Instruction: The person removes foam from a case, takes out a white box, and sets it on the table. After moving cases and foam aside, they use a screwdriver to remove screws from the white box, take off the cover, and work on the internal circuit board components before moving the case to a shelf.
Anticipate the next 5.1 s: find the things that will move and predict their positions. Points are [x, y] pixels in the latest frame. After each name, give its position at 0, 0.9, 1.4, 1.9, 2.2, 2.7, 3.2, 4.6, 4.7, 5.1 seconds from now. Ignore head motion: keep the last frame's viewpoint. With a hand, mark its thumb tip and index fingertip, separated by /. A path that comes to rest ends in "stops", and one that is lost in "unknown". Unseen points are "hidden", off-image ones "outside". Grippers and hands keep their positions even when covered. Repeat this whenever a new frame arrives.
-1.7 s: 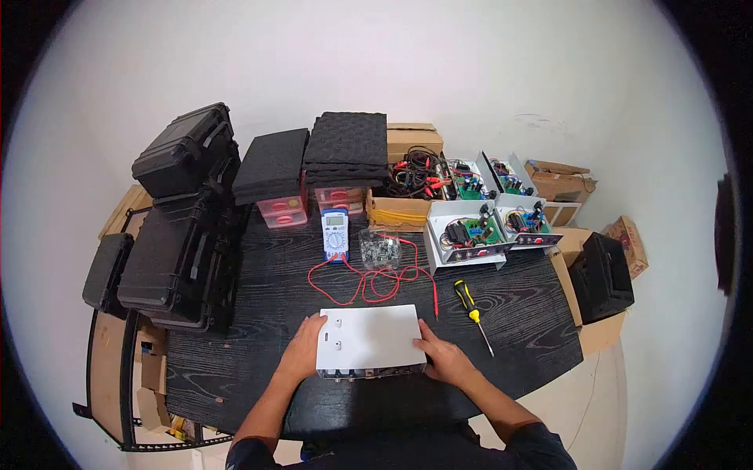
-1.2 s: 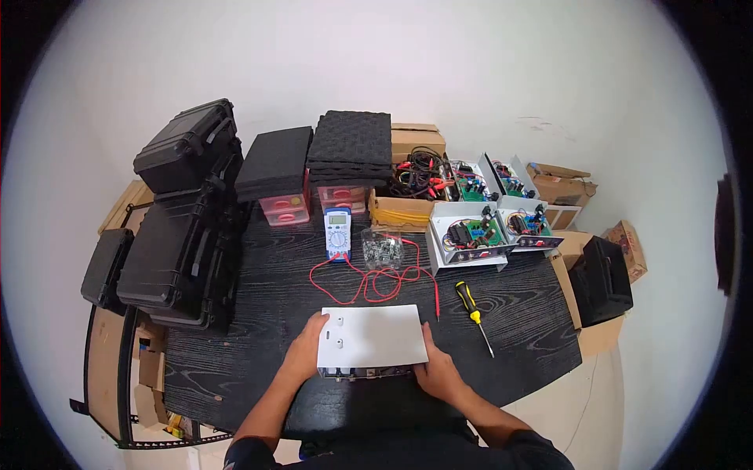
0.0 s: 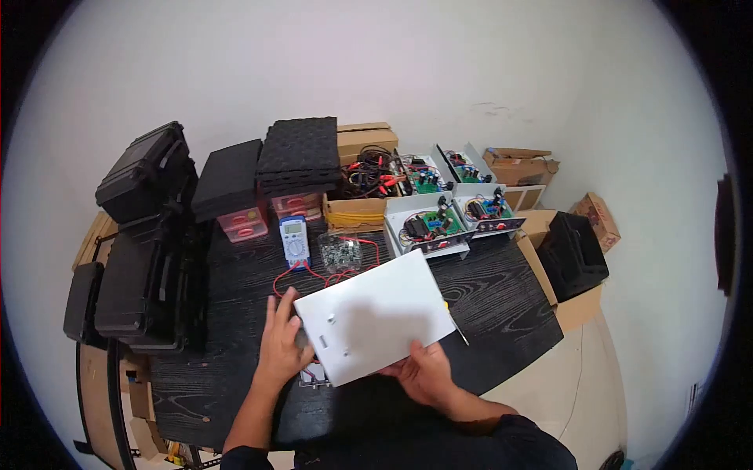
white metal box cover: [374, 317] [514, 269] [507, 269] stops
metal chassis with circuit board: [320, 374] [320, 374] [320, 374] [320, 374] [342, 342] [336, 346] stops
yellow and black screwdriver: [454, 322] [454, 322] [454, 322] [454, 322] [435, 298] [341, 313] [316, 323] [324, 342] [325, 355] [333, 387]
left hand: [315, 334]/[304, 312] [303, 330]/[298, 309] [306, 331]/[297, 309] [299, 336]/[296, 310] [313, 389]/[313, 328] [318, 391]/[313, 324] [316, 377]/[309, 323] unknown
right hand: [412, 341]/[396, 323] [543, 273]/[532, 267] [533, 272]/[521, 268] [517, 287]/[513, 293] [428, 300]/[438, 289] [351, 317]/[346, 299] [324, 325]/[318, 308] [333, 347]/[324, 329] [332, 363]/[323, 348] [343, 399]/[334, 385]

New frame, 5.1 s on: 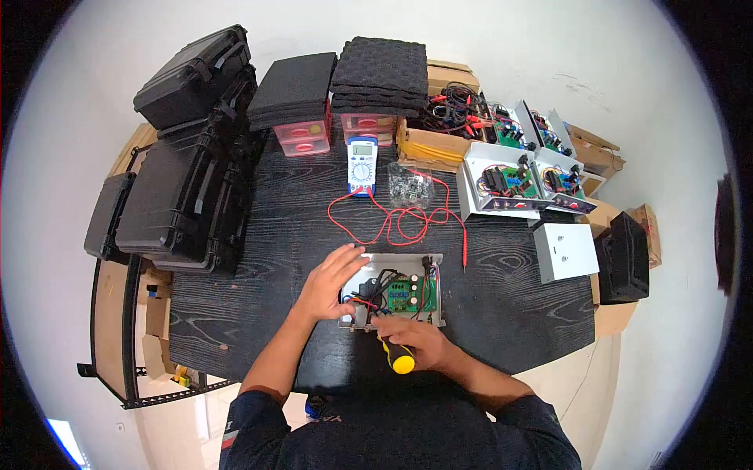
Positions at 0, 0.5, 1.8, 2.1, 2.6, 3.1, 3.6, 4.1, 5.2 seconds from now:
metal chassis with circuit board: [392, 291] [392, 291] [392, 291] [392, 291] [391, 293] [380, 286] [402, 285] stops
yellow and black screwdriver: [387, 342] [387, 345] [456, 252] [453, 273] [458, 281] stops
left hand: [361, 313]/[365, 258] [360, 311]/[366, 259] [359, 309]/[365, 258] [358, 303]/[366, 256] [347, 296]/[358, 248] [327, 324]/[322, 231] [398, 346]/[370, 228] [396, 313]/[380, 248] [382, 279]/[382, 267]
right hand: [386, 354]/[384, 338] [389, 355]/[390, 347] [448, 256]/[459, 231] [445, 266]/[452, 253] [386, 338]/[375, 276] [398, 335]/[386, 275] [413, 343]/[420, 261] [407, 327]/[412, 262] [404, 325]/[395, 271]

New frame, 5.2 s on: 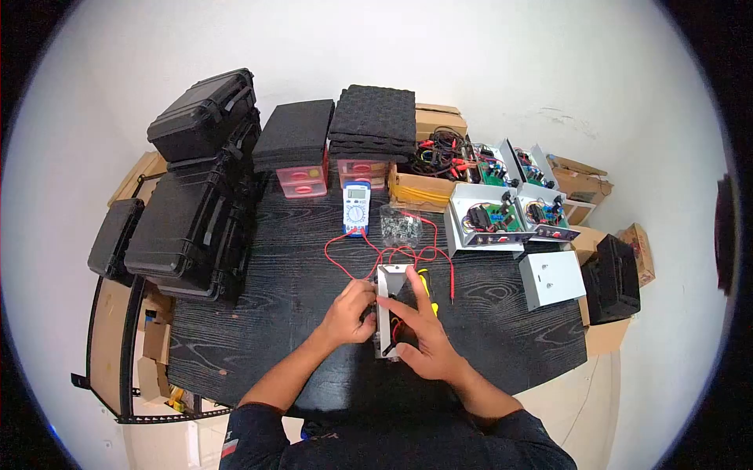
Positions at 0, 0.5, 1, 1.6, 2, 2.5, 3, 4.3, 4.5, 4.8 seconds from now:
left hand: [374, 309]/[374, 299] [373, 300]/[371, 295] [364, 281]/[363, 286] [371, 321]/[373, 316] [376, 332]/[375, 327] stops

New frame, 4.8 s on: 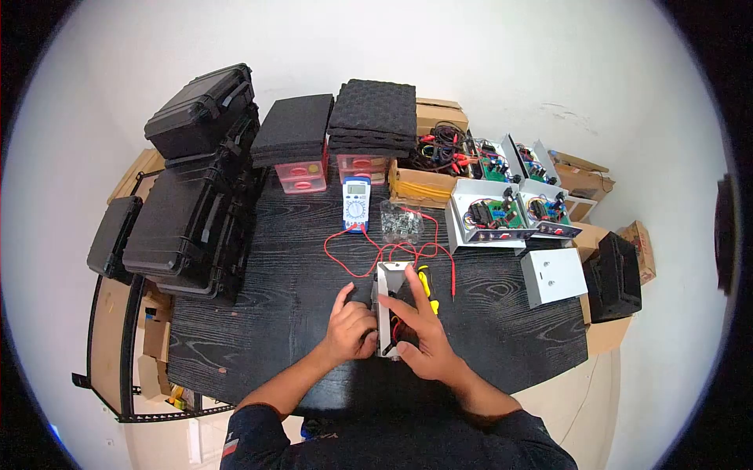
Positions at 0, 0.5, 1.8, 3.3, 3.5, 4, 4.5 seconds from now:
metal chassis with circuit board: [395, 310] [396, 310] [392, 308] [372, 321] stops
left hand: [378, 327]/[374, 326] [380, 325]/[372, 327] [379, 214]/[377, 196] [333, 292]/[335, 287] [331, 291]/[332, 290] [332, 291]/[332, 288] [341, 302]/[341, 286]
right hand: [396, 341]/[386, 298] [395, 343]/[386, 297] [385, 354]/[381, 300] [359, 353]/[364, 306] [354, 324]/[363, 306] [346, 304]/[349, 300] [345, 302]/[348, 294]

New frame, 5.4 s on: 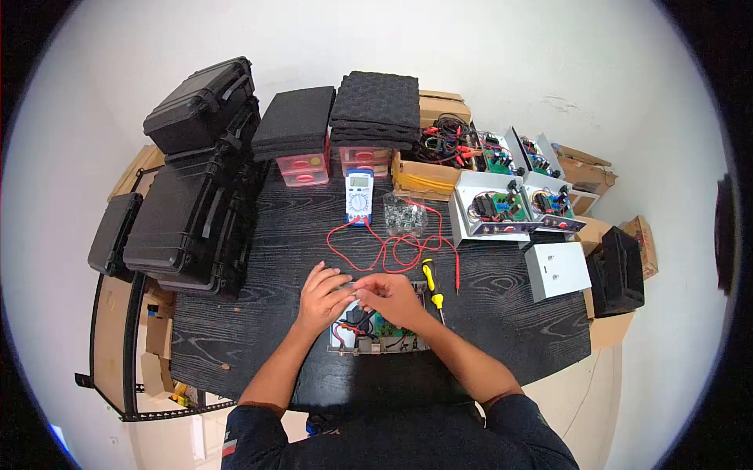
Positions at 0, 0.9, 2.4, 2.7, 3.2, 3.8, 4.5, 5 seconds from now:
small metal screw: [354, 289] [401, 200] hidden hidden hidden hidden hidden hidden
small metal screw: hidden hidden hidden hidden [371, 285] [362, 298] [363, 300] [409, 222]
left hand: [356, 299]/[351, 291] [348, 289]/[349, 279] [351, 328]/[341, 306] [350, 328]/[339, 307] [348, 336]/[353, 311] [356, 309]/[355, 306] [360, 309]/[358, 307] [342, 291]/[341, 284]
right hand: [359, 294]/[354, 289] [409, 203]/[404, 198] [363, 311]/[362, 303] [359, 310]/[362, 303] [375, 287]/[376, 279] [368, 299]/[367, 292] [372, 304]/[367, 296] [411, 223]/[409, 220]

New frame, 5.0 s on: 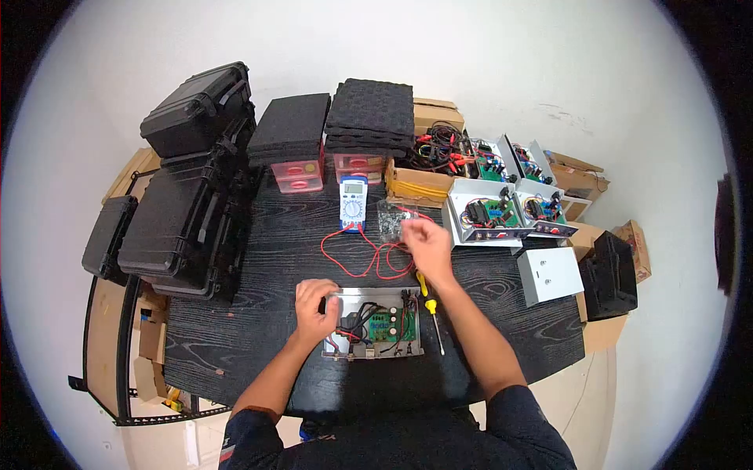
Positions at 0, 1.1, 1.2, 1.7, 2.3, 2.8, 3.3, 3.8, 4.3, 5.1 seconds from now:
metal chassis with circuit board: [373, 323] [373, 323] [372, 322] [371, 326] [552, 275] [560, 266] stops
yellow and black screwdriver: [431, 305] [431, 305] [431, 305] [431, 305] [431, 305] [431, 305] [431, 305] [431, 305] [435, 274] [425, 254]
left hand: [337, 297]/[335, 290] [340, 288]/[340, 286] [340, 287]/[340, 287] [294, 289]/[325, 268] [314, 276]/[335, 277] [325, 278]/[340, 283] [325, 278]/[342, 284] [344, 282]/[347, 285] [358, 302]/[356, 298] [141, 273]/[138, 267]
right hand: [405, 229]/[402, 226] [364, 344]/[369, 326] [366, 365]/[365, 347] [383, 367]/[375, 356] [564, 316]/[569, 305] [571, 298]/[577, 284] [569, 298]/[577, 283] [491, 324]/[495, 309] [431, 284]/[426, 275] [371, 344]/[361, 324]

